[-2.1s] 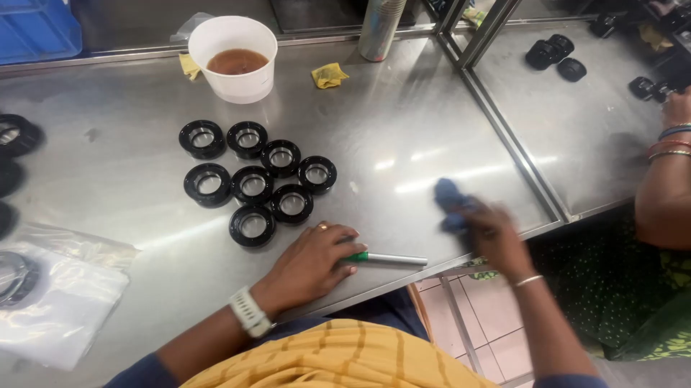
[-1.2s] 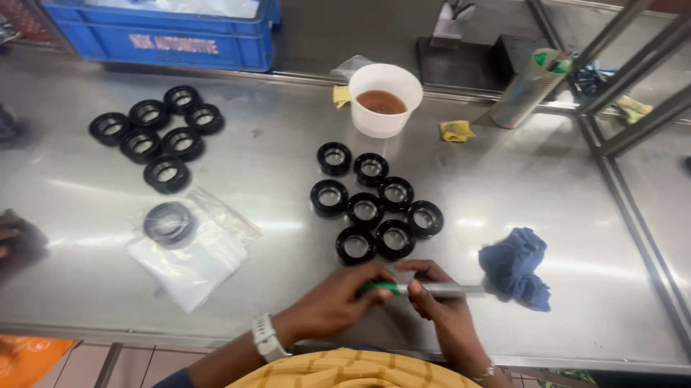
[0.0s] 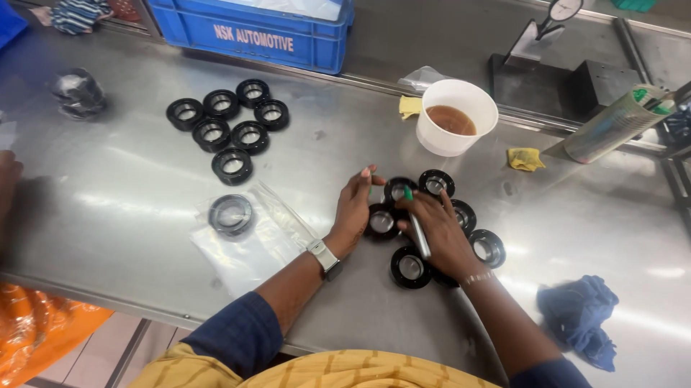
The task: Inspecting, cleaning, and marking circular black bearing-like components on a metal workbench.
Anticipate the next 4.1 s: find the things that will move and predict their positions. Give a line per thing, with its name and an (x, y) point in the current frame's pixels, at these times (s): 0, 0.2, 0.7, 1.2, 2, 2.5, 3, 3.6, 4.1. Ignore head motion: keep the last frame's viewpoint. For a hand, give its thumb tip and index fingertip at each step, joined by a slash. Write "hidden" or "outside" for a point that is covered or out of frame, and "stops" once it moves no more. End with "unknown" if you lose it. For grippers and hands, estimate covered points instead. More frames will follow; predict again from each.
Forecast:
silver and green marker pen: (417, 226) (457, 237) (425, 170) (431, 166) (460, 149) (409, 189) (458, 179) (448, 200) (491, 175)
green marker cap: (383, 210) (377, 187) (344, 165) (348, 167) stops
left hand: (367, 171)/(376, 168) (370, 176)/(387, 173) (332, 153)/(356, 161) (337, 153)/(363, 160) (342, 157)/(366, 168) (338, 156)/(361, 166) (341, 155)/(363, 165) stops
right hand: (401, 223)/(402, 204) (421, 232)/(421, 207) (402, 181)/(410, 183) (407, 176)/(412, 178) (437, 161)/(445, 166) (383, 205)/(403, 217) (420, 189)/(423, 190) (427, 209)/(432, 209) (462, 185)/(467, 189)

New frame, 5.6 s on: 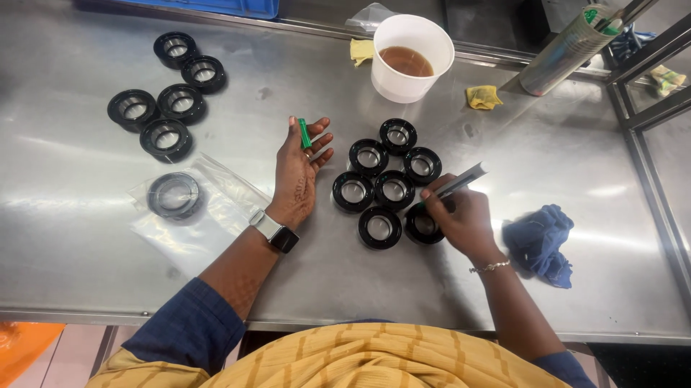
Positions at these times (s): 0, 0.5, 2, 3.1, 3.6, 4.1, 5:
silver and green marker pen: (453, 183) (460, 186) (511, 234) (561, 180) (583, 185) stops
green marker cap: (304, 133) (303, 132) (407, 218) (578, 155) (587, 164) stops
small yellow cloth: (483, 98) (483, 98) (483, 98) (483, 98) (483, 98) (478, 100) (464, 208)
black bearing ring: (379, 227) (379, 227) (379, 227) (379, 227) (379, 227) (379, 227) (367, 238)
left hand: (290, 119)/(319, 129) (289, 119)/(318, 128) (406, 227)/(406, 204) (339, 233)/(336, 206) (377, 249)/(354, 190) (325, 278)/(321, 239) (371, 227)/(368, 208)
right hand: (425, 192)/(430, 195) (423, 193)/(429, 197) (436, 207)/(436, 201) (559, 179)/(557, 156) (492, 143)/(497, 142) (483, 104)/(484, 93) (456, 235)/(458, 186)

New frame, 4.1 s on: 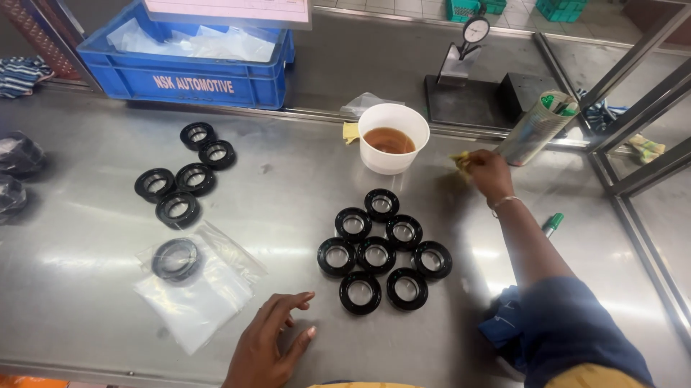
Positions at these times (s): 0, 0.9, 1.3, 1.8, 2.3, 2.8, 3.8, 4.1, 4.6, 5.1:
small yellow cloth: (463, 162) (447, 265) (483, 254) (418, 271) (422, 277) (447, 255) (399, 264) (394, 268) (360, 270) (387, 261)
black bearing ring: (337, 255) (337, 255) (337, 255) (337, 255) (337, 255) (337, 255) (386, 279) (377, 284) (280, 215) (223, 197)
black bearing ring: (376, 254) (376, 254) (376, 254) (376, 254) (376, 254) (376, 254) (376, 254) (376, 254) (382, 246) (340, 250)
black bearing ring: (360, 292) (352, 295) (373, 292) (410, 290) (434, 315) (268, 207) (85, 224) stops
left hand: (312, 332)/(310, 293) (355, 280)/(356, 263) (378, 297)/(368, 256) (420, 299)/(405, 251) (428, 330)/(413, 246) (292, 212)/(269, 186) (389, 299)/(392, 249) (386, 312)/(383, 252) (299, 232)/(284, 202) (348, 274)/(344, 232)
right hand: (467, 165)/(468, 155) (439, 289)/(437, 241) (486, 254)/(492, 244) (418, 270)/(420, 257) (418, 269)/(422, 252) (452, 256)/(456, 236) (399, 266)/(403, 242) (396, 271)/(396, 243) (367, 263)/(377, 243) (390, 262)/(399, 234)

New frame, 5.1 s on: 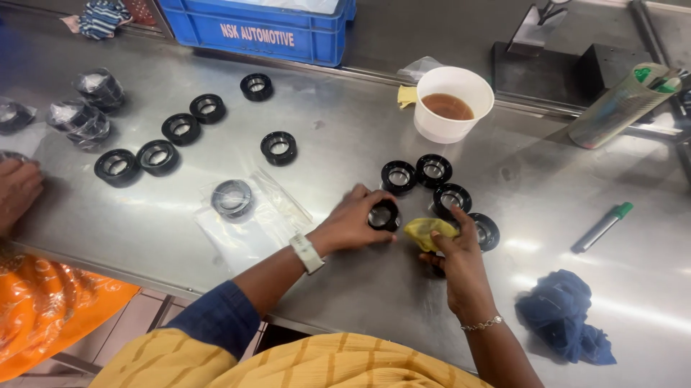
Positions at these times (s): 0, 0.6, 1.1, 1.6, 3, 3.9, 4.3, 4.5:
small yellow cloth: (429, 232) (441, 235) (430, 233) (387, 226) (422, 223) (449, 233) (435, 230) (442, 235)
black bearing ring: (398, 177) (398, 177) (398, 177) (400, 182) (382, 225) (321, 158) stops
black bearing ring: (433, 170) (433, 170) (433, 170) (433, 170) (433, 170) (382, 212) (418, 241) (427, 245)
black bearing ring: (382, 214) (423, 240) (409, 241) (319, 164) (277, 130) stops
left hand: (386, 240)/(387, 199) (415, 268)/(442, 233) (420, 259)/(411, 218) (334, 189)/(332, 151) (401, 214)/(394, 203) (392, 234)/(391, 200) (426, 243)/(424, 202) (420, 273)/(440, 220)
right hand: (432, 233)/(444, 208) (440, 231)/(448, 204) (428, 234)/(432, 204) (392, 217)/(396, 189) (422, 220)/(429, 191) (454, 232)/(459, 209) (435, 226)/(441, 200) (440, 230)/(444, 206)

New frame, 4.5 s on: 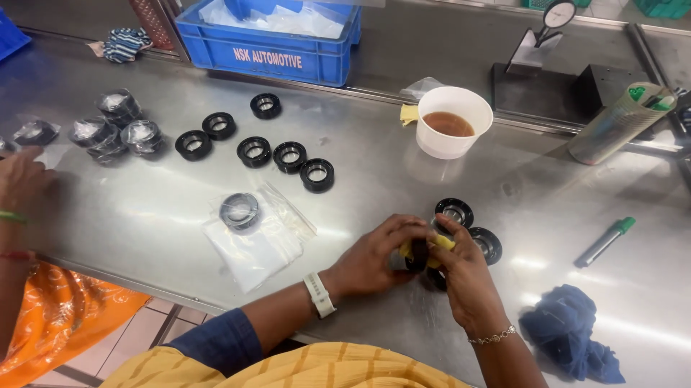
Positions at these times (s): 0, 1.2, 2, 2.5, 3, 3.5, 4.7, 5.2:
small yellow cloth: (437, 246) (430, 238) (441, 233) (431, 236) (441, 244) (449, 244) (424, 276) (452, 262)
black bearing ring: (417, 252) (288, 170) stops
black bearing ring: (453, 213) (382, 219) (419, 237) (417, 240) (346, 190) (324, 146) stops
black bearing ring: (485, 246) (485, 246) (485, 246) (485, 246) (485, 246) (392, 219) (350, 193) (328, 180)
black bearing ring: (436, 277) (436, 277) (436, 277) (436, 277) (436, 277) (436, 277) (436, 277) (402, 239)
left hand: (416, 283)/(433, 230) (386, 241)/(384, 201) (422, 242)/(411, 223) (431, 276)/(426, 204) (357, 213)/(350, 176) (399, 241)/(397, 207) (360, 214)/(355, 178) (411, 258)/(413, 214)
right hand: (435, 241)/(440, 218) (433, 238)/(447, 217) (432, 236)/(437, 205) (430, 237)/(434, 207) (451, 238)/(451, 232) (453, 241)/(457, 220) (435, 267)/(433, 258) (463, 255)/(463, 236)

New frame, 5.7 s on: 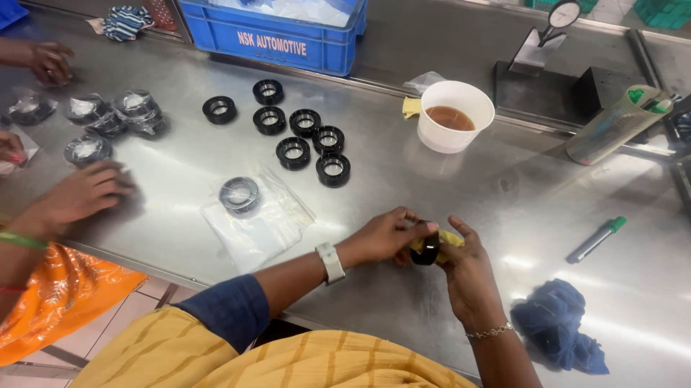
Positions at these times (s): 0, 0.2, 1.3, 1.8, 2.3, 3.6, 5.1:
blue cloth: (555, 324) (555, 324) (555, 324) (534, 317) (428, 207) (436, 242) (454, 254)
silver and green marker pen: (595, 241) (595, 241) (595, 241) (595, 241) (595, 241) (598, 226) (604, 228)
green marker cap: (617, 224) (617, 224) (617, 224) (617, 224) (617, 224) (605, 199) (605, 200)
small yellow cloth: (446, 241) (443, 243) (529, 165) (515, 163) stops
black bearing ring: (425, 246) (420, 241) (328, 155) (327, 160) stops
left hand: (426, 247)/(421, 218) (429, 267)/(431, 224) (366, 186)/(363, 154) (393, 243)/(398, 234) (421, 190)/(455, 194) (422, 216)/(419, 229) (434, 237)/(431, 246)
right hand: (444, 239)/(454, 219) (440, 245)/(448, 222) (519, 166)/(526, 145) (532, 340)/(547, 312) (424, 222)/(430, 223) (583, 246)/(593, 234) (583, 325)/(595, 314)

